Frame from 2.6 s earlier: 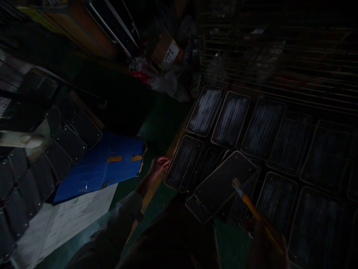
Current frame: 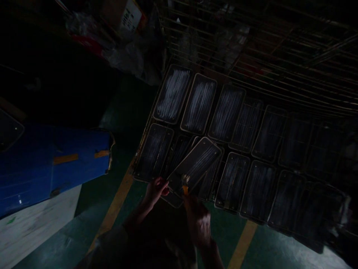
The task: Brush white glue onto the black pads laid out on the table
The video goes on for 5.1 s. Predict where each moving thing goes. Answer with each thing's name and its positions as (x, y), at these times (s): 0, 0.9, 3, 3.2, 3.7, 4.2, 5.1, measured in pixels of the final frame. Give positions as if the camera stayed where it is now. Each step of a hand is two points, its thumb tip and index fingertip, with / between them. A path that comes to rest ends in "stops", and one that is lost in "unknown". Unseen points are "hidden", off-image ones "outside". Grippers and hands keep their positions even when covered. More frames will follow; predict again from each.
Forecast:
orange-handled glue brush: (186, 192) (175, 198) hidden hidden hidden (290, 216) (205, 184)
black rectangular pad: (194, 167) (194, 165) (221, 196) (283, 190) (256, 126) (252, 122) (252, 122)
black rectangular pad: (175, 198) (175, 198) (175, 198) (175, 198) (175, 198) (175, 198) (196, 168)
left hand: (170, 181)/(167, 185) (169, 181)/(166, 184) (204, 215)/(200, 198) (299, 209)/(281, 190) (260, 148)/(251, 147) (230, 187)/(224, 188) (180, 190)/(177, 196)
right hand: (191, 205)/(183, 195) (181, 204)/(174, 195) unknown

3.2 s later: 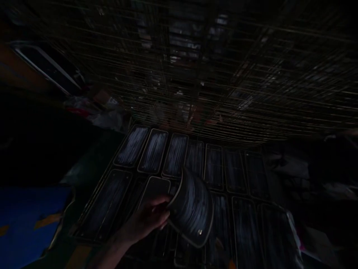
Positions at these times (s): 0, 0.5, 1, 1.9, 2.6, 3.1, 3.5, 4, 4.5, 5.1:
orange-handled glue brush: hidden hidden (204, 234) (146, 222) (152, 211) (139, 243) (144, 218) (124, 267) (154, 192) (128, 236)
black rectangular pad: (192, 207) (197, 160) (195, 157) stops
black rectangular pad: (152, 198) (152, 198) (152, 198) (152, 211) stops
left hand: (169, 212)/(174, 204) (194, 177)/(190, 177) (171, 221)/(169, 225) (124, 241)/(122, 252) (123, 248)/(117, 254) (121, 242)/(118, 253) stops

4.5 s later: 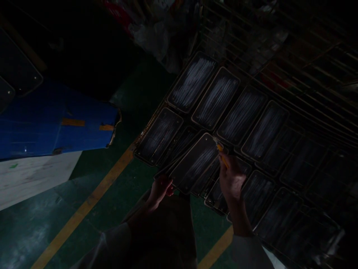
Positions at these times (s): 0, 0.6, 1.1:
orange-handled glue brush: (223, 155) (189, 181) (201, 158)
right hand: (220, 161)/(218, 154) (192, 183)/(188, 179) (200, 167)/(197, 160)

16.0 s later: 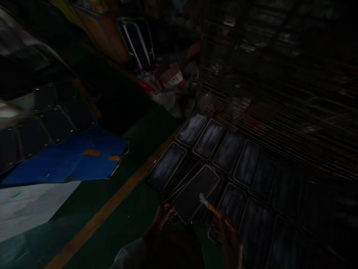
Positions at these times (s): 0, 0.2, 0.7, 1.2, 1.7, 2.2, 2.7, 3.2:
orange-handled glue brush: (216, 212) (224, 207) (227, 191) (222, 190) (197, 224) (219, 189) (193, 220) (202, 191)
right hand: (224, 221)/(221, 215) (226, 213)/(223, 206) (227, 195)/(224, 189) (222, 195)/(220, 188) (199, 235)/(195, 224) (219, 194)/(216, 187) (196, 228)/(190, 217) (205, 201)/(200, 192)

